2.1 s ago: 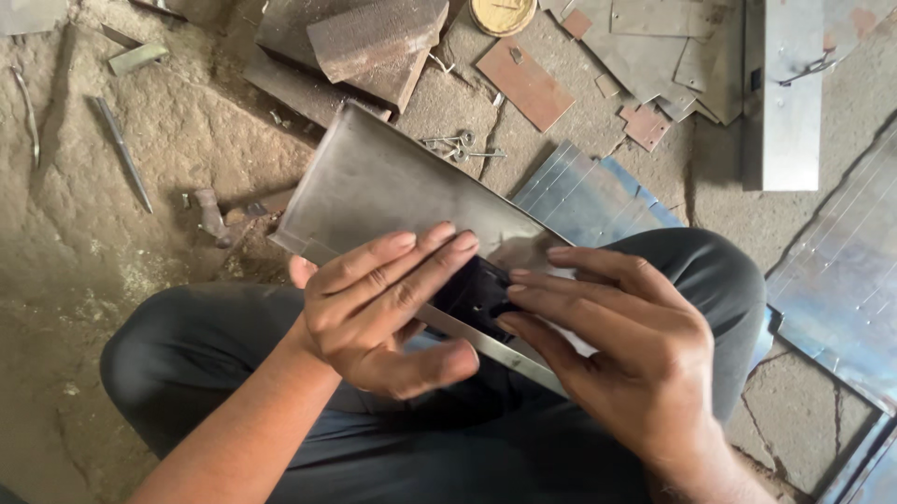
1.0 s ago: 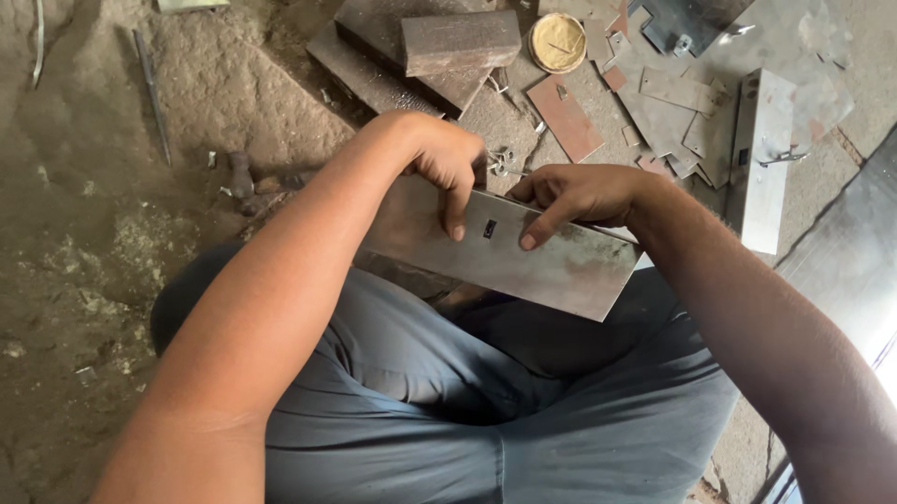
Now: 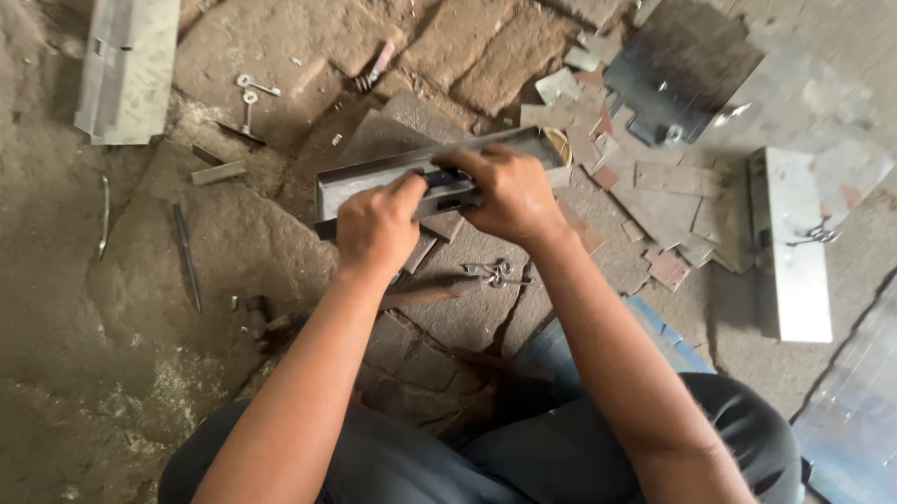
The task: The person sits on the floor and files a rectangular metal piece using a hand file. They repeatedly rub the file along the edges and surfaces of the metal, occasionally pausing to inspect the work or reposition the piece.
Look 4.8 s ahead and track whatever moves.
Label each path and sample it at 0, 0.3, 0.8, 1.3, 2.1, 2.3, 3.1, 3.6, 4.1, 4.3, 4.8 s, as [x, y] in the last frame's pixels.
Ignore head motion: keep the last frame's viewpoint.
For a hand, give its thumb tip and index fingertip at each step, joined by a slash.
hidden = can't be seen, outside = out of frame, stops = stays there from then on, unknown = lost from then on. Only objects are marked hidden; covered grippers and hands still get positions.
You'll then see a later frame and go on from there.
rectangular sheet-metal tray: [442, 179] [440, 186] [441, 188] [427, 178] [427, 179] [426, 182] [414, 170] [476, 176] [459, 163] [441, 176] [434, 185]
small black lock mechanism: [443, 178] [442, 185] [438, 198] [432, 189] [433, 188] [432, 191] hidden hidden hidden [418, 184] [444, 192]
small round yellowish tin: [555, 146] [555, 146] [555, 146] [555, 146] [564, 200] [573, 231] stops
left hand: [414, 181]/[432, 165] [443, 224]/[423, 188] [440, 237]/[427, 147] [434, 226]/[420, 141] [439, 225]/[428, 140] [437, 227]/[424, 148] [422, 188]/[388, 142] [406, 201]/[425, 202] [426, 233]/[387, 144] [416, 224]/[392, 157] [450, 223]/[429, 174]
right hand: [452, 192]/[440, 154] [445, 226]/[439, 119] [434, 233]/[432, 137] [557, 180]/[644, 89] [537, 228]/[591, 126] [542, 259]/[600, 166] [584, 201]/[593, 193] [525, 220]/[501, 189] [641, 254]/[667, 194] outside/[645, 367] [618, 223]/[629, 223]

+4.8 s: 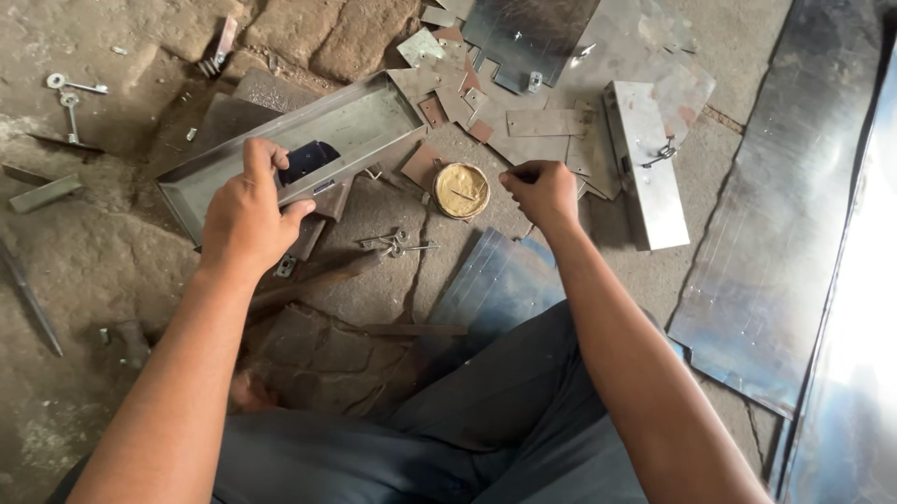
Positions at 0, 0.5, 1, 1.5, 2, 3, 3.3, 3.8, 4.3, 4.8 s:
small black lock mechanism: [307, 161] [305, 156] [304, 157] [302, 154] [316, 157] [323, 160] stops
left hand: [323, 193]/[283, 144] [323, 187]/[279, 140] [321, 188]/[278, 136] [312, 181]/[269, 119] [312, 174]/[292, 95] [326, 190]/[311, 129] [326, 192]/[310, 130] [325, 194]/[311, 132] [322, 189]/[310, 133] [315, 195]/[311, 137]
right hand: [490, 167]/[502, 166] [467, 174]/[483, 176] [472, 166]/[478, 164] [417, 121]/[421, 108] [357, 144]/[360, 134] [357, 151]/[363, 142] [354, 150]/[360, 143] [356, 130]/[360, 120] [314, 175]/[309, 157] [314, 176]/[313, 159]

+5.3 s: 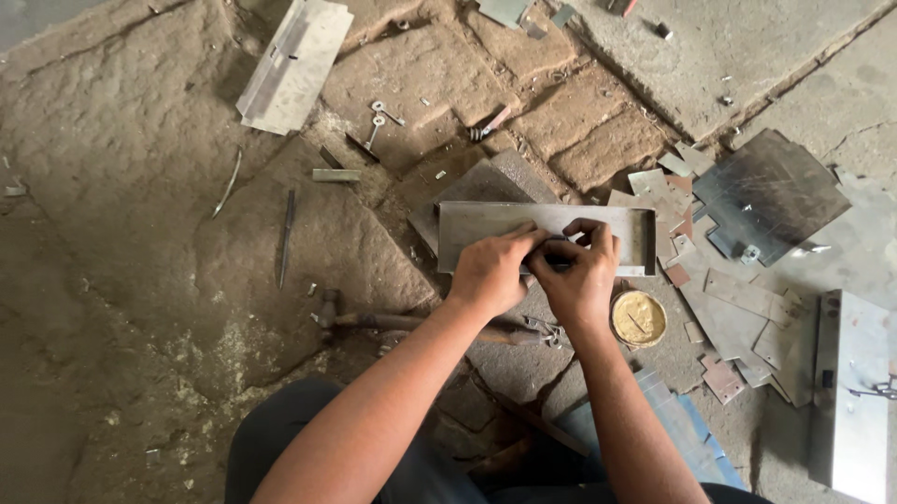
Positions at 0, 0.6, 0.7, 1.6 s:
left hand: [521, 267]/[551, 226] [529, 286]/[551, 235] stops
right hand: [532, 254]/[542, 245] [694, 336]/[712, 341] [683, 334]/[700, 338] [651, 281]/[680, 254]

